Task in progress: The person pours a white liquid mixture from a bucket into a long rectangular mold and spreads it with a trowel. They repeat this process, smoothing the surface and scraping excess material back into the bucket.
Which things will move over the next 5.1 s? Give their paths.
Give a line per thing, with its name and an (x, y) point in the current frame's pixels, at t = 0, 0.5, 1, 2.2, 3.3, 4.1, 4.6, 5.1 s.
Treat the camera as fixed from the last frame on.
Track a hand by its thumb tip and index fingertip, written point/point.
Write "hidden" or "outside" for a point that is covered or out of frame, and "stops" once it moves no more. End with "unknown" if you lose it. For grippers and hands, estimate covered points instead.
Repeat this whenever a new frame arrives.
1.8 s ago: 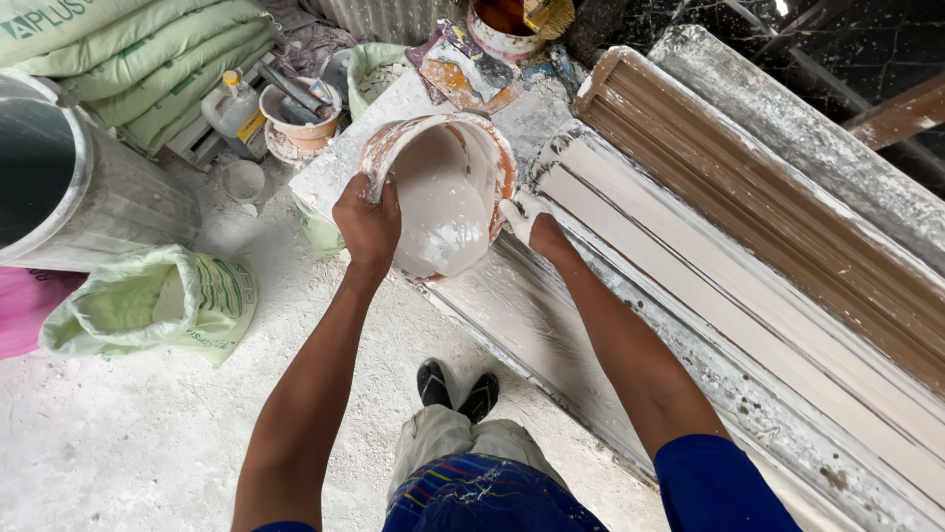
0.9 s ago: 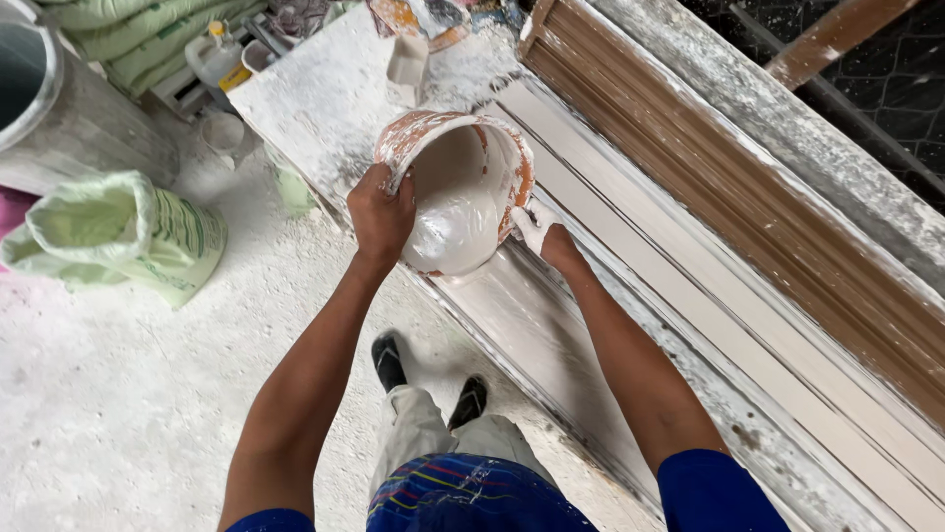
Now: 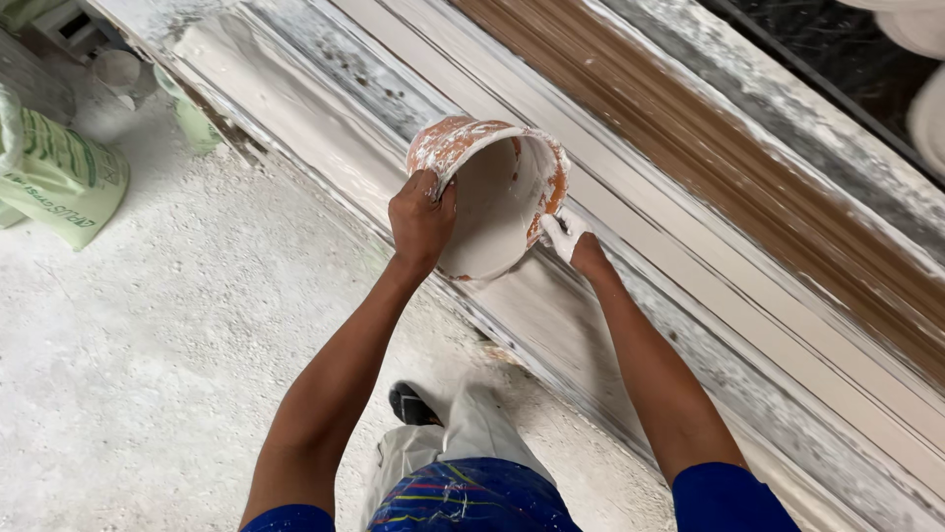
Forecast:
plaster-coated orange bucket: (487, 198) (594, 277) (739, 382) outside outside (818, 440) (616, 313) (474, 209)
left hand: (451, 177)/(442, 185) (613, 313)/(602, 321) (811, 457)/(799, 466) outside outside outside (652, 382)/(640, 392) (429, 207)/(420, 208)
right hand: (543, 222)/(540, 227) (649, 303)/(642, 306) (806, 417)/(791, 413) outside outside (888, 481)/(877, 485) (669, 343)/(666, 348) (527, 218)/(529, 227)

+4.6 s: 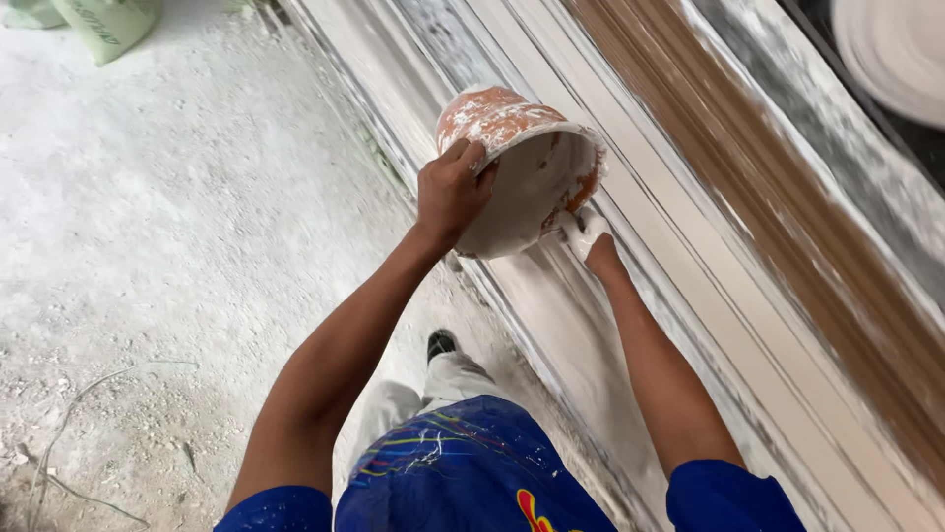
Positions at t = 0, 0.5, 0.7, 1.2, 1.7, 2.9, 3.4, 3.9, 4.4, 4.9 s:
plaster-coated orange bucket: (521, 170) (429, 48) (409, 6) outside outside outside outside stops
left hand: (495, 160)/(479, 161) outside outside outside outside outside outside outside outside outside
right hand: (560, 213)/(560, 226) (475, 71)/(477, 86) (458, 29)/(462, 47) outside outside outside outside outside outside outside

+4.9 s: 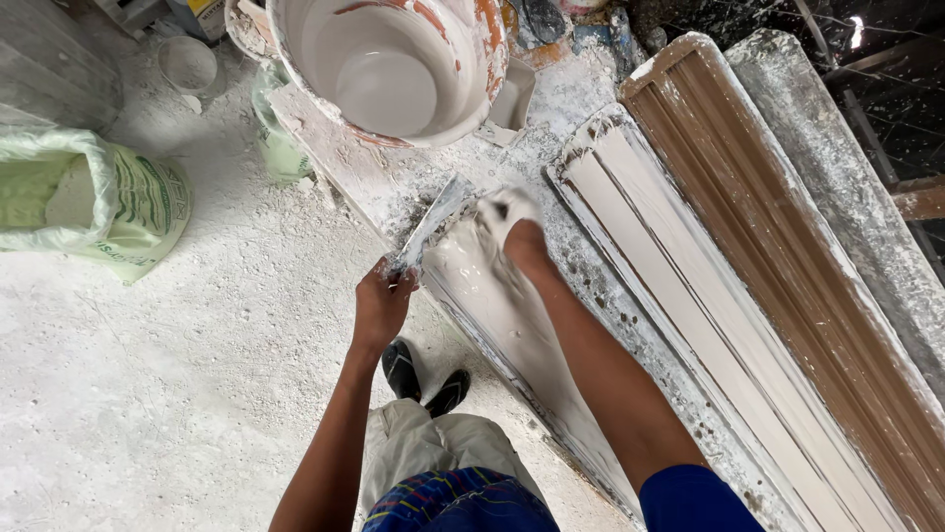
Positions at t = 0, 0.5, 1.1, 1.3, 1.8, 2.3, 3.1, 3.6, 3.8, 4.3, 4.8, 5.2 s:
flat metal scraper: (428, 226) (445, 220) (446, 217) (451, 218) (457, 224) (461, 229) (465, 233) (469, 234) (489, 252) (545, 302) (649, 406) (714, 476)
left hand: (413, 270)/(406, 266) (425, 263)/(405, 246) (426, 263)/(417, 257) (427, 264)/(413, 254) (430, 268)/(419, 256) (432, 269)/(424, 263) (441, 285)/(427, 272) (445, 291)/(431, 278) (462, 306)/(447, 289) (510, 354)/(502, 341) (605, 439)/(599, 421) (671, 494)/(667, 485)
right hand: (483, 208)/(487, 211) (499, 241)/(507, 228) (470, 240)/(480, 218) (469, 265)/(480, 238) (480, 219)/(484, 214) (490, 212)/(504, 200) (470, 242)/(500, 184) (467, 251)/(502, 183) (480, 273)/(528, 200) (524, 319)/(576, 256) (613, 401)/(666, 343) (672, 453)/(721, 402)

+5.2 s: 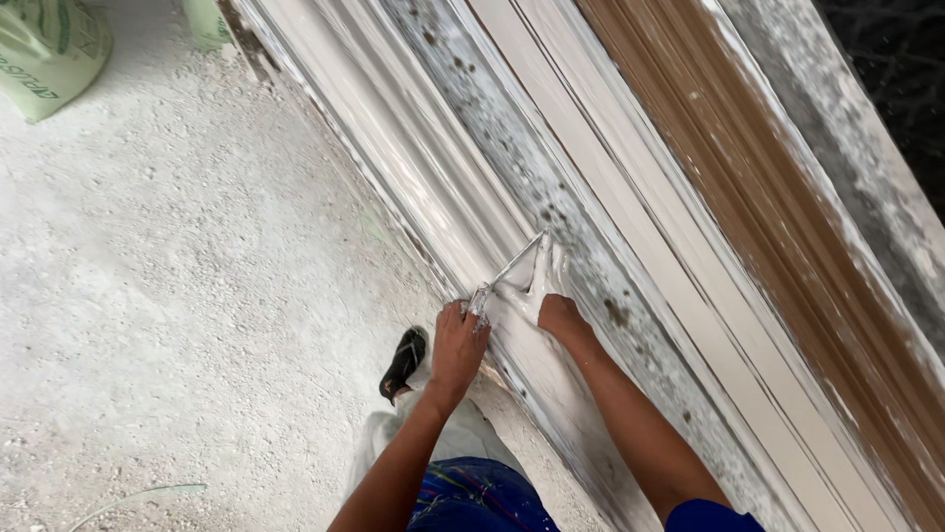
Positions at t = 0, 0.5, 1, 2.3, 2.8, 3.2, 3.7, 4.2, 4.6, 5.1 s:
flat metal scraper: (511, 265) (590, 372) (669, 519) outside outside outside outside outside outside outside
left hand: (485, 326)/(476, 305) (564, 442)/(562, 423) outside outside outside outside outside outside outside outside
right hand: (499, 290)/(554, 232) (573, 392)/(626, 330) outside outside outside outside outside outside outside outside

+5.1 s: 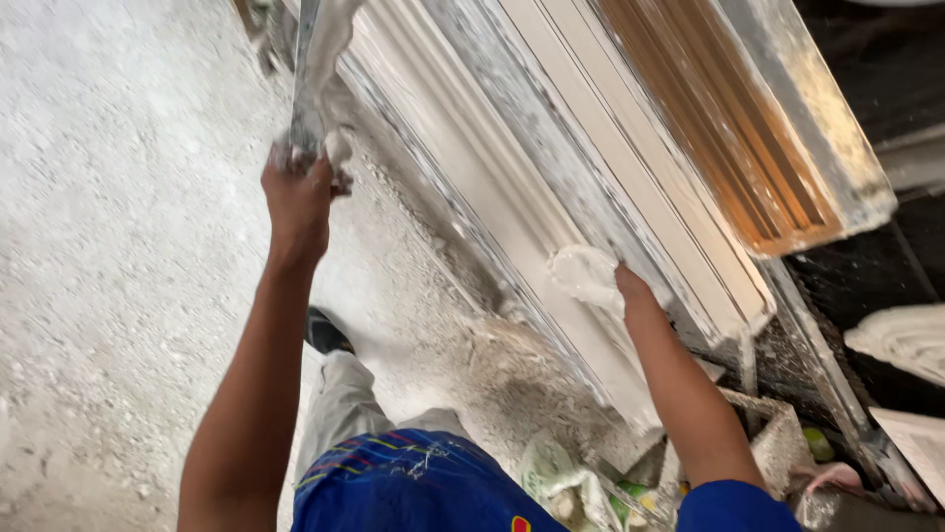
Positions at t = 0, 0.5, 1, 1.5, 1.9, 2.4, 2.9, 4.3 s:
flat metal scraper: (317, 66) outside outside outside outside outside outside outside
left hand: (329, 145)/(325, 133) outside outside outside outside outside outside outside
right hand: (554, 260)/(550, 260) (432, 96)/(430, 106) outside outside outside outside outside outside

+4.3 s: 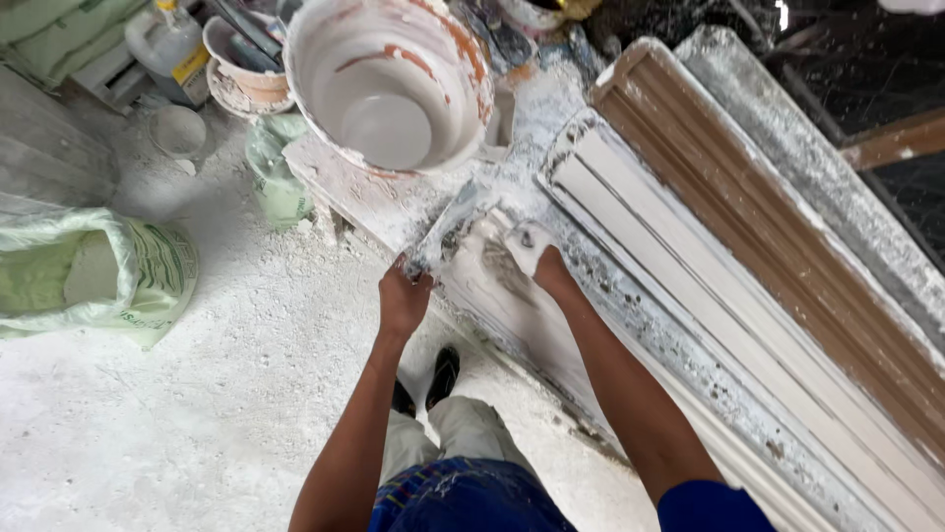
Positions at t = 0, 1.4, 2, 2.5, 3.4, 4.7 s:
plaster-coated orange bucket: (388, 83) (388, 83) (437, 129) (438, 139) (451, 146) (762, 416)
left hand: (427, 269)/(418, 248) (287, 174)/(301, 174) (372, 94)/(363, 78) (407, 138)/(405, 131) (441, 193)/(435, 199) outside
right hand: (509, 226)/(516, 228) (478, 91)/(477, 105) (507, 168)/(501, 177) (504, 181)/(498, 183) (509, 196)/(502, 199) (779, 456)/(764, 450)

